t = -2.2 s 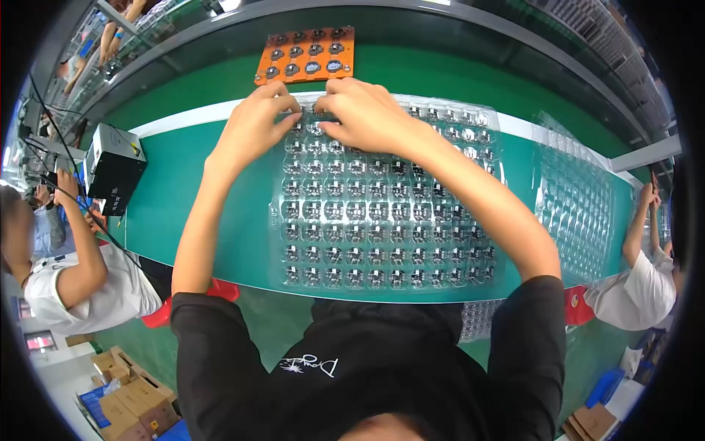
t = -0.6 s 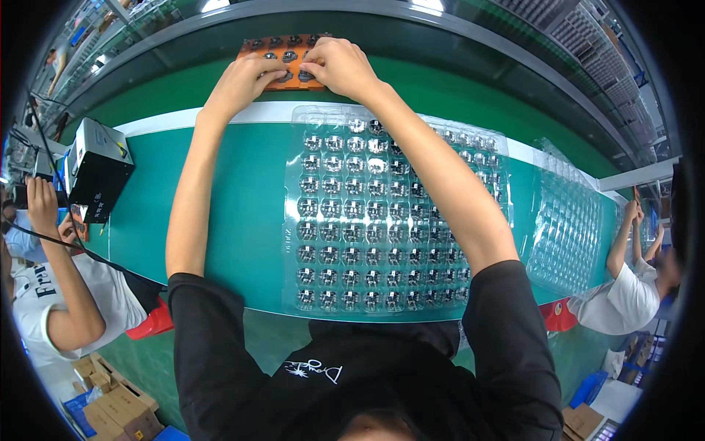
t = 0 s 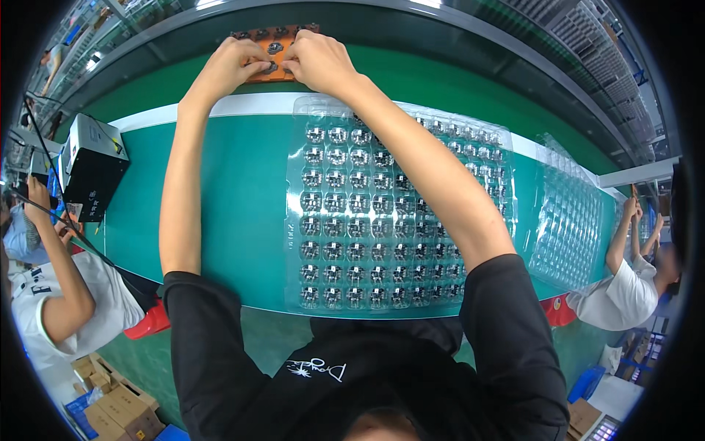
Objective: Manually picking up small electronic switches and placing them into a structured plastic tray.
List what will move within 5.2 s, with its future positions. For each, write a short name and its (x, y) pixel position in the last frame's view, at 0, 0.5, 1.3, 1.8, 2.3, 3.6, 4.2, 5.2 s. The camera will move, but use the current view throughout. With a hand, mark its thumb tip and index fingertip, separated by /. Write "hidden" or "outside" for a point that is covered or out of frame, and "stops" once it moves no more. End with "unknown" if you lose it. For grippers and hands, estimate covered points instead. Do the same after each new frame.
empty clear plastic tray: (566, 218) (566, 218) (565, 254) hidden hidden hidden hidden hidden
left hand: (266, 62)/(266, 56) (299, 41)/(293, 43) (247, 62)/(248, 59) (303, 95)/(300, 99) (310, 96)/(307, 95) (322, 98)/(318, 97) (321, 100)/(319, 99) (321, 104)/(318, 103)
right hand: (283, 65)/(288, 61) (471, 112)/(470, 108) (564, 304)/(572, 297) unknown

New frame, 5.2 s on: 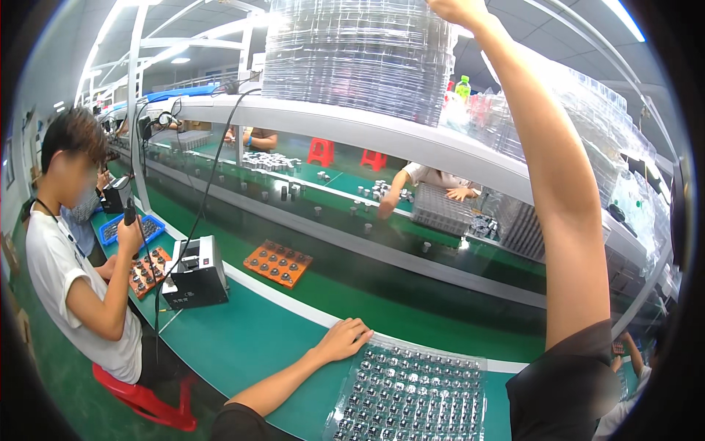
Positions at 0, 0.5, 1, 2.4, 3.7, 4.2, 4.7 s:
empty clear plastic tray: hidden hidden hidden (440, 3) (439, 2) outside (369, 3)
right hand: outside (423, 1)/outside outside (498, 7)/(513, 4) outside outside outside

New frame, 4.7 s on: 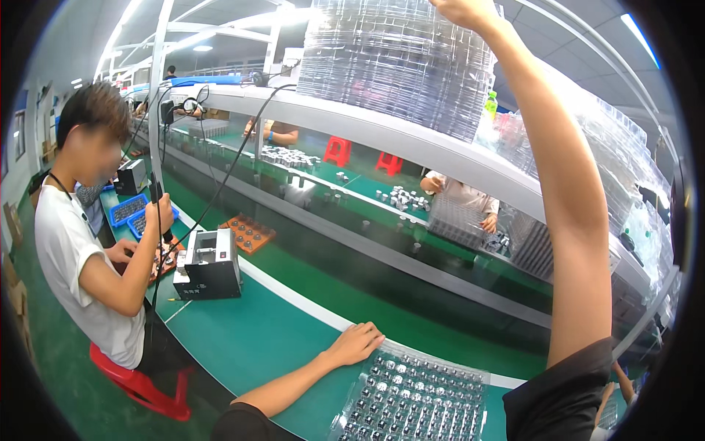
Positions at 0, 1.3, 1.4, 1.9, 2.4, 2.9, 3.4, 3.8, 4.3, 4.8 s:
empty clear plastic tray: (413, 11) (408, 10) (407, 9) (409, 12) (403, 12) (415, 16) (414, 22) (413, 25) (411, 31) (422, 44)
left hand: (381, 340)/(379, 338) (380, 340)/(377, 337) (379, 340)/(377, 338) (377, 340)/(376, 336) (379, 339)/(377, 337) (380, 340)/(378, 337) (385, 295)/(385, 295) (420, 38)/(428, 14) (380, 13)/outside (390, 7)/(401, 1)
right hand: (438, 0)/outside (441, 14)/outside (440, 15)/outside (426, 19)/outside (428, 23)/(433, 2) (473, 10)/(484, 11) (478, 24)/(476, 20) (466, 26)/(475, 16) (457, 32)/(465, 17) (456, 34)/(465, 25)

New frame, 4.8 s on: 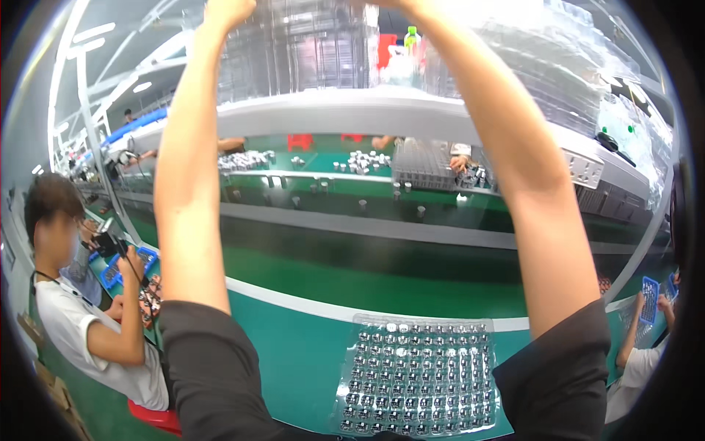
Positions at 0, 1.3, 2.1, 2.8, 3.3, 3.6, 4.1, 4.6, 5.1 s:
small black and silver switch: hidden (457, 326) (457, 326) (459, 327) (485, 303) (545, 285) (563, 277) (559, 280) hidden
small black and silver switch: hidden (468, 325) (468, 325) (475, 324) (540, 317) (534, 317) stops
left hand: outside (324, 292)/(327, 288) (349, 302)/(353, 300) (457, 334)/(456, 325) (489, 300)/(485, 298) (548, 283)/(545, 281) (566, 275)/(564, 274) (564, 276)/(561, 275) (558, 275)/(557, 273)
right hand: outside (514, 317)/(516, 324) (510, 320)/(513, 321) (478, 324)/(480, 321) (542, 316)/(540, 316) (535, 318)/(534, 317) stops

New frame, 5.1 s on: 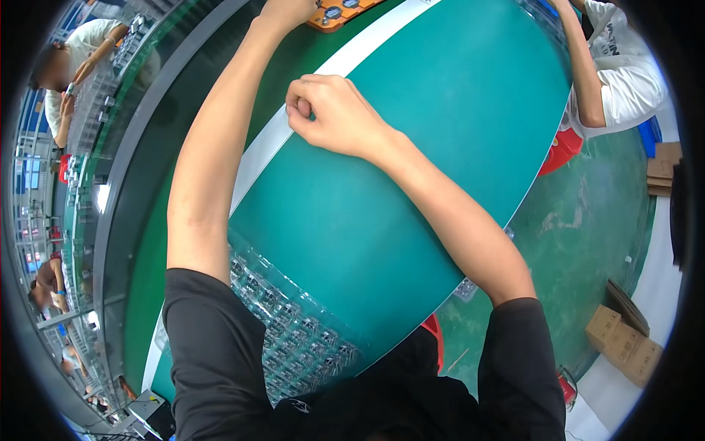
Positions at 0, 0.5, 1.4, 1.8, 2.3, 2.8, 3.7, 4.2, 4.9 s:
small black and silver switch: (282, 112) (277, 112) (310, 10) (290, 24) (293, 22) (188, 132) stops
small black and silver switch: hidden hidden hidden hidden hidden (167, 325) (180, 170) (240, 110) (228, 127)
small black and silver switch: (212, 235) (212, 235) (212, 235) (212, 235) (212, 235) (209, 243) (293, 64) (288, 67) (233, 112)
left hand: outside (299, 3)/outside (159, 347)/(162, 340) (160, 344)/(163, 336) (171, 342)/(172, 335) (198, 284)/(193, 279) (202, 141)/(200, 132) (252, 88)/(248, 84) (237, 107)/(233, 108)
right hand: (298, 112)/(299, 109) (297, 106)/(297, 101) (317, 2)/outside (307, 11)/(295, 11) (292, 20)/(292, 17) (229, 241)/(223, 233) (302, 44)/(299, 47) (299, 45)/(295, 49) (245, 86)/(250, 76)

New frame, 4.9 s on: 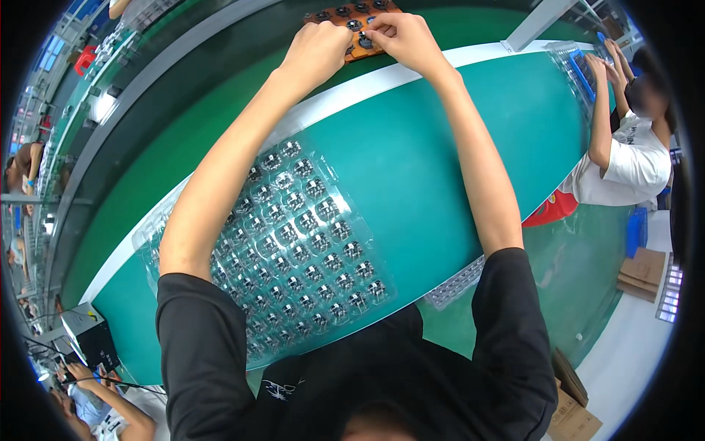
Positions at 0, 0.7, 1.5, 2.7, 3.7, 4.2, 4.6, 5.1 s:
small black and silver switch: (348, 49) (327, 55) (250, 93) stops
small black and silver switch: (366, 40) (351, 46) (267, 83) stops
small black and silver switch: hidden hidden (185, 201) (275, 56) (284, 54) (247, 75) (205, 104) (205, 104)
small black and silver switch: (291, 149) (291, 149) (293, 148) (334, 31) (306, 44) (271, 62) (228, 89) (228, 89)
small black and silver switch: hidden hidden hidden hidden hidden (179, 205) (168, 216) (175, 136)
small black and silver switch: hidden hidden hidden hidden hidden (192, 194) (193, 196) (269, 68)
left hand: (344, 44)/(337, 43) (331, 49)/(321, 43) (205, 194)/(202, 179) (288, 52)/(284, 46) (291, 47)/(289, 42) (203, 82)/(203, 77) (172, 221)/(167, 212) (165, 141)/(165, 136)
right hand: (366, 31)/(369, 27) (345, 41)/(346, 36) (306, 148)/(303, 136) (341, 23)/(343, 17) (315, 38)/(313, 34) (235, 96)/(238, 88) (196, 201)/(195, 191) (266, 61)/(267, 59)

